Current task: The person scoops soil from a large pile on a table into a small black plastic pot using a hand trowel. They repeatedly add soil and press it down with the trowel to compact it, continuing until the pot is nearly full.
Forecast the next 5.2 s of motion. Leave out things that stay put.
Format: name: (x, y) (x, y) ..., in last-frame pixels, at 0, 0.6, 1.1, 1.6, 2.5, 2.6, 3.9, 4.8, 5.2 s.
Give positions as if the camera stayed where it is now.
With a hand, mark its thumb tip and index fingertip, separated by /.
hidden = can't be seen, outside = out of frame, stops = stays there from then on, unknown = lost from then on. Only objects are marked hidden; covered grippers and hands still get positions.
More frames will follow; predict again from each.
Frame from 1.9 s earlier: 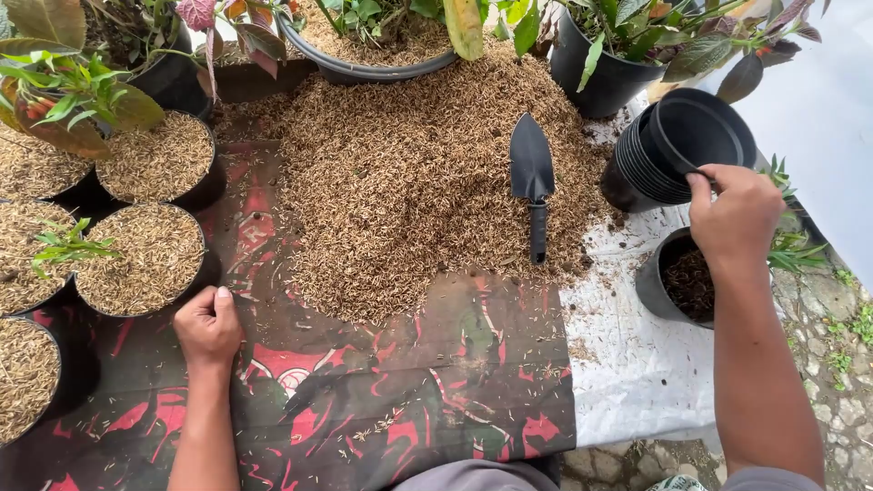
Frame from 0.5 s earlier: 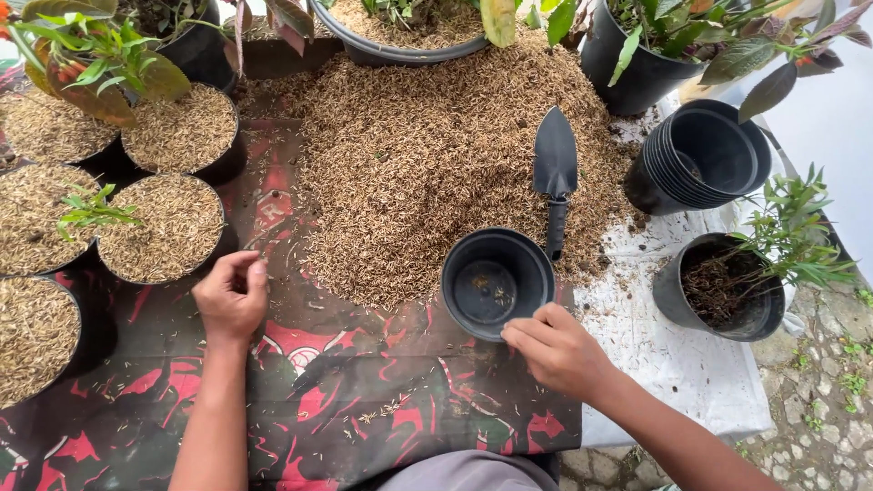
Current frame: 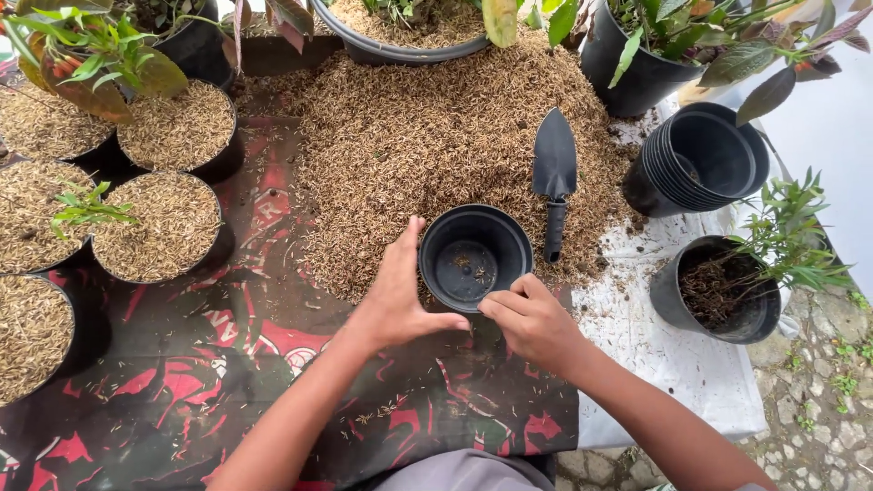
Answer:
black hand trowel: (554, 179) (554, 179) (576, 173) (575, 293) (545, 281) (548, 290) (577, 292) (564, 281) (570, 269)
left hand: (466, 328)/(413, 221) (469, 323)/(426, 209) stops
right hand: (494, 305)/(483, 308) (492, 288)/(496, 297) (583, 220)/(598, 203) (607, 328)/(601, 320) (567, 297)/(568, 294) (578, 307)/(579, 302) (617, 327)/(610, 327) (594, 309)/(591, 302) (605, 305)/(603, 293)

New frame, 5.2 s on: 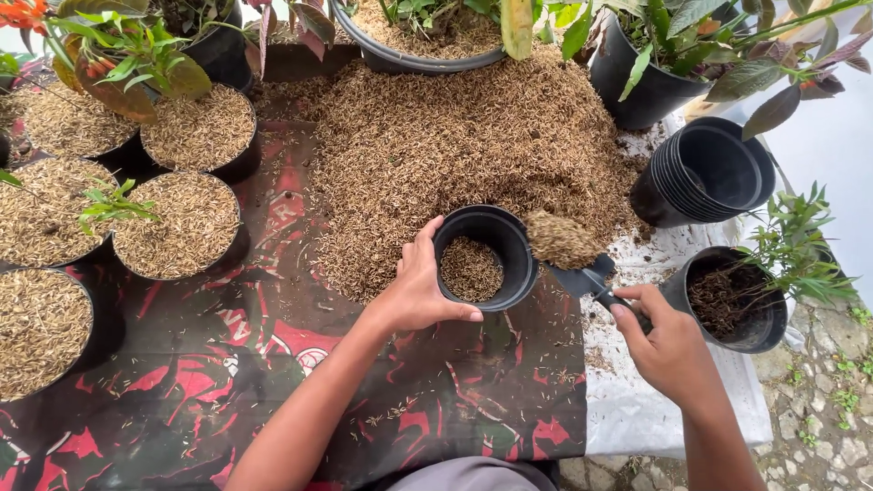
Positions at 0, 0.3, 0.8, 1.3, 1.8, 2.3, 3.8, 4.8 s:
black hand trowel: (584, 274) (570, 256) (575, 305) (560, 275) (588, 268) (598, 284) (561, 261) (608, 261)
right hand: (616, 310)/(613, 299) (602, 298)/(603, 278) (605, 331)/(600, 322) (579, 298)/(577, 286) (614, 302)/(616, 289) (626, 322)/(625, 319) (592, 288)/(591, 274) (610, 315)/(620, 299)

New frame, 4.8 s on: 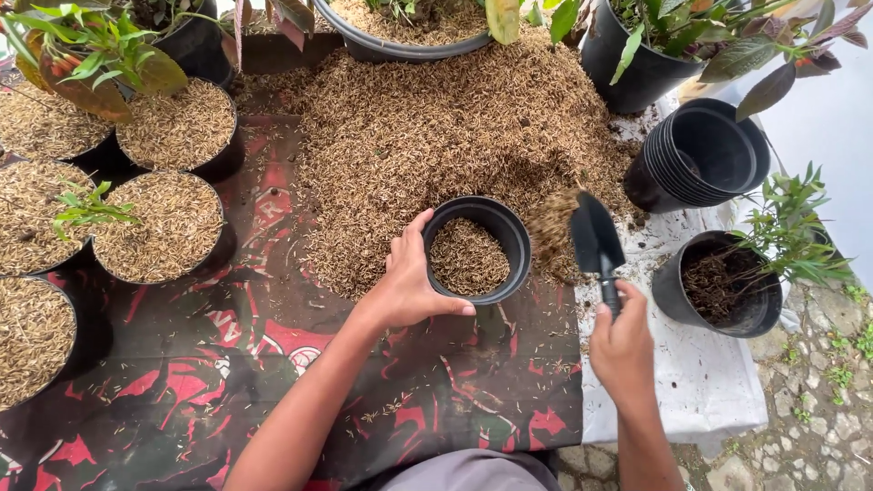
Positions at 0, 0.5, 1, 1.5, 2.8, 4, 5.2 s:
black hand trowel: (600, 250) (568, 328) (569, 256) (595, 266) (612, 182) (440, 225) (497, 183)
right hand: (603, 305)/(613, 288) (613, 351)/(603, 343) (586, 274)/(589, 264) (629, 297)/(628, 281) (583, 210)/(588, 191) (446, 221)/(433, 214) (498, 186)/(510, 202)

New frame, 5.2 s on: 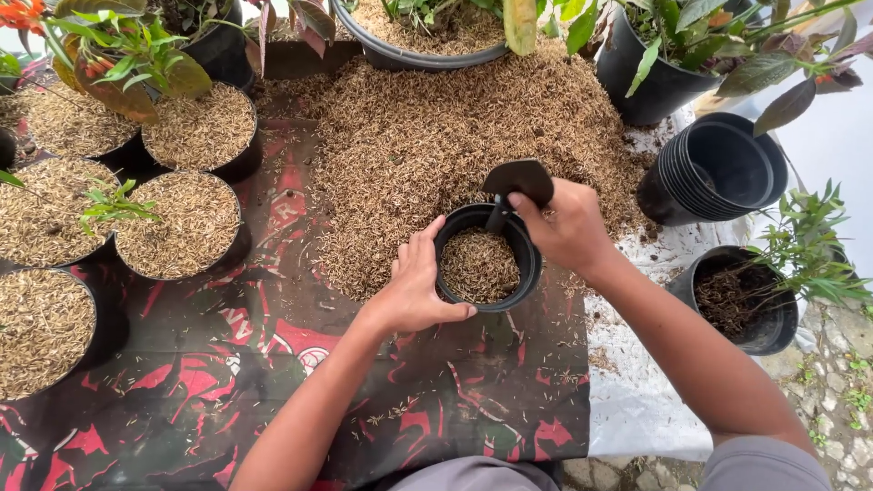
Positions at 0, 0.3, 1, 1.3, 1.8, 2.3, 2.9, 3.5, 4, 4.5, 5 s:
black hand trowel: (511, 192) (528, 202) (550, 245) (548, 249) (529, 268) (507, 279) (469, 272) (496, 230) (483, 224) (504, 225) (518, 199)
right hand: (512, 194)/(523, 211) (528, 204)/(538, 220) (543, 241)/(542, 248) (546, 244)/(540, 245) (529, 263)/(522, 266) (509, 273)/(498, 270) (473, 265)/(460, 257) (490, 233)/(489, 229) (478, 228)/(484, 235) (503, 227)/(496, 227) (519, 208)/(518, 213)

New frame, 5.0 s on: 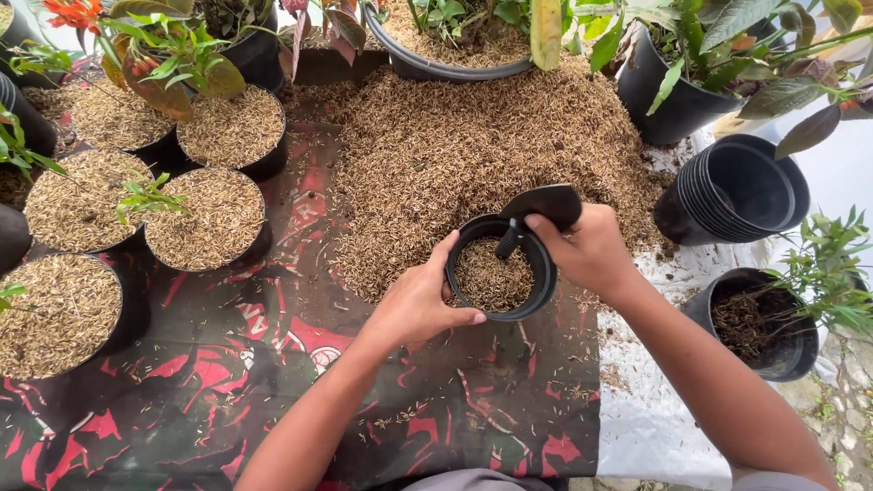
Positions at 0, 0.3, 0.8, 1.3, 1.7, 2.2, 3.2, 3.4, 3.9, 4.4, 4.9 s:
black hand trowel: (535, 211) (520, 246) (542, 233) (534, 220) (510, 277) (548, 253) (513, 282) (527, 260) (533, 234) (502, 258) (538, 279)
left hand: (481, 324)/(454, 236) (470, 315)/(450, 235) (464, 314)/(453, 236) (462, 313)/(451, 235) (460, 312)/(453, 236) (460, 312)/(453, 237) (461, 313)/(455, 239) (462, 313)/(454, 236) (456, 307)/(455, 237) stops
right hand: (535, 220)/(534, 224) (521, 247)/(515, 247) (535, 234)/(536, 235) (526, 225)/(525, 227) (503, 273)/(494, 271) (547, 253)/(540, 249) (507, 280)/(498, 274) (521, 265)/(514, 259) (531, 235)/(524, 229) (501, 260)/(489, 254) (528, 278)/(515, 275)

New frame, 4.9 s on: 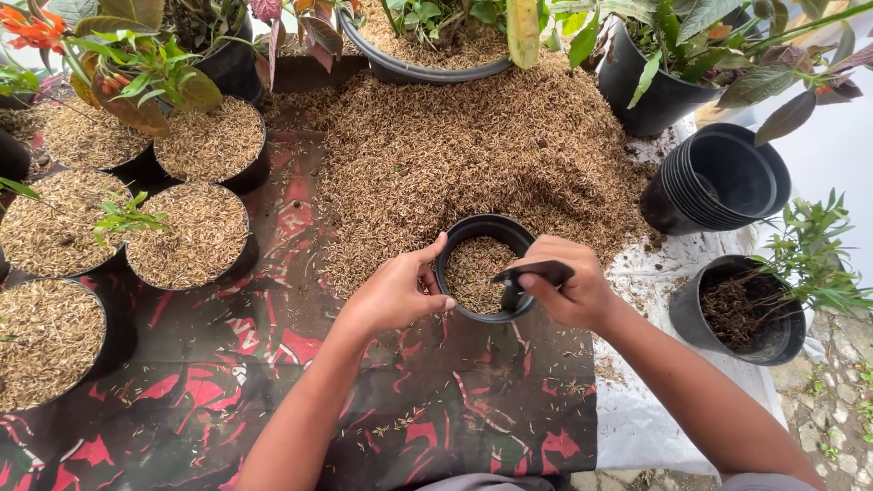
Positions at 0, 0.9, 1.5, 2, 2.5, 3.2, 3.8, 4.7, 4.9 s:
black hand trowel: (528, 277) (535, 244) (506, 273) (534, 261) (551, 222) (518, 222) (497, 240) (505, 218) (500, 223)
right hand: (518, 277)/(505, 274) (525, 245)/(525, 249) (498, 271)/(487, 267) (528, 262)/(519, 257) (538, 228)/(537, 231) (516, 230)/(507, 230) (496, 253)/(490, 248) (497, 222)/(491, 219) (488, 236)/(488, 227)

